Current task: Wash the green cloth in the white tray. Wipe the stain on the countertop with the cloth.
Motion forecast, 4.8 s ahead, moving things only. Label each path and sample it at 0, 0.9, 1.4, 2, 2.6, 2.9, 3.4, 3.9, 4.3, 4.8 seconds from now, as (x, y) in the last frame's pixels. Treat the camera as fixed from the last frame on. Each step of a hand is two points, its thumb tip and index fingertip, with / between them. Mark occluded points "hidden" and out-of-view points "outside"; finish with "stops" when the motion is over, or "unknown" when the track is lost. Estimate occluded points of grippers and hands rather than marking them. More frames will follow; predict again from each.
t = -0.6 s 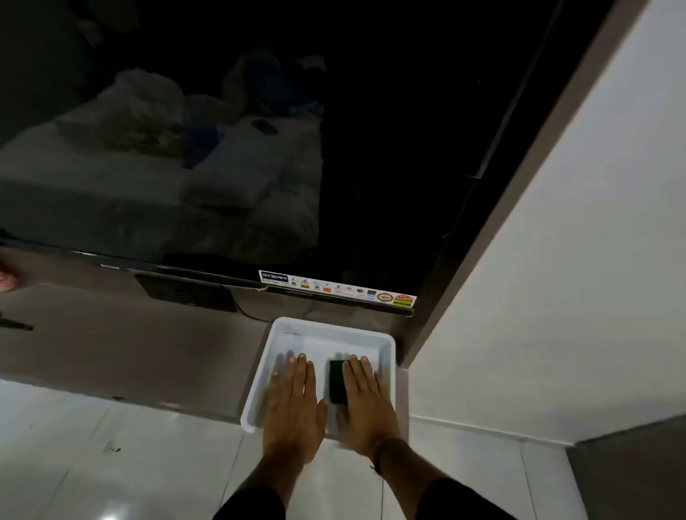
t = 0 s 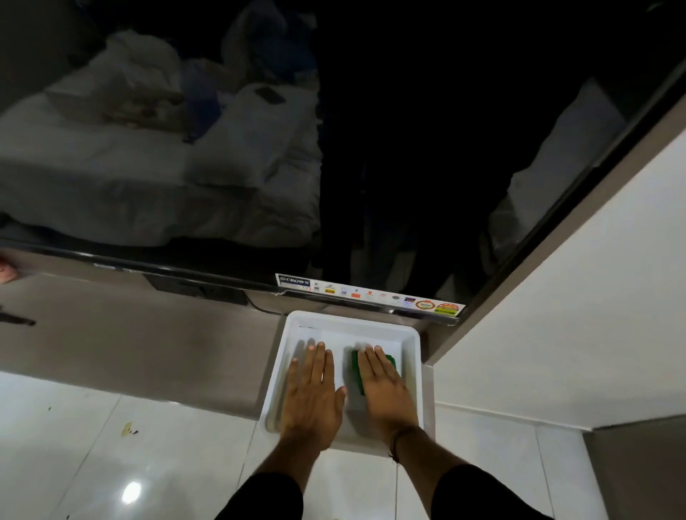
green cloth: (371, 371) outside outside outside outside outside outside outside outside outside
left hand: (344, 384)/(324, 347) outside outside outside outside outside outside outside outside outside
right hand: (355, 387)/(364, 347) outside outside outside outside outside outside outside outside outside

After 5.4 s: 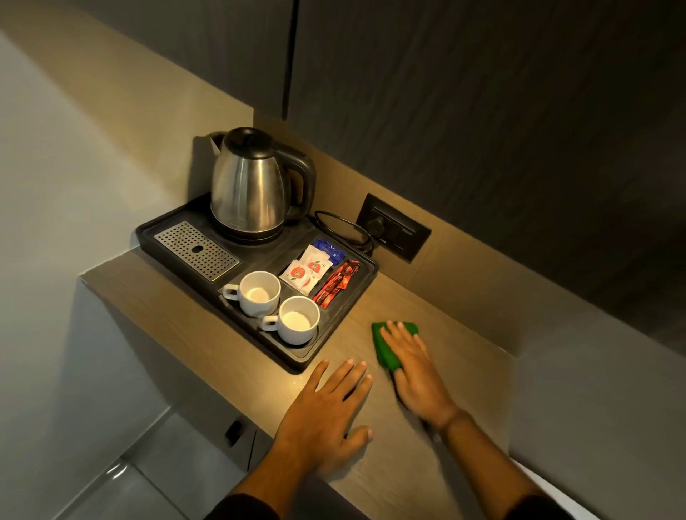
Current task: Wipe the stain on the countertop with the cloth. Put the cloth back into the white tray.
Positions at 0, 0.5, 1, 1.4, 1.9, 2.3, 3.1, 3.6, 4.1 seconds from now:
green cloth: (392, 343) (420, 339) (455, 377) (465, 470) (431, 508) outside hidden hidden hidden
left hand: (374, 426)/(372, 373) (373, 427)/(372, 373) (372, 425)/(369, 372) (372, 428)/(369, 373) (369, 427)/(367, 373) outside/(260, 480) unknown
right hand: (399, 368)/(386, 329) (418, 372)/(409, 330) (445, 399)/(450, 358) (463, 511)/(462, 447) outside/(434, 470) outside/(366, 494) unknown

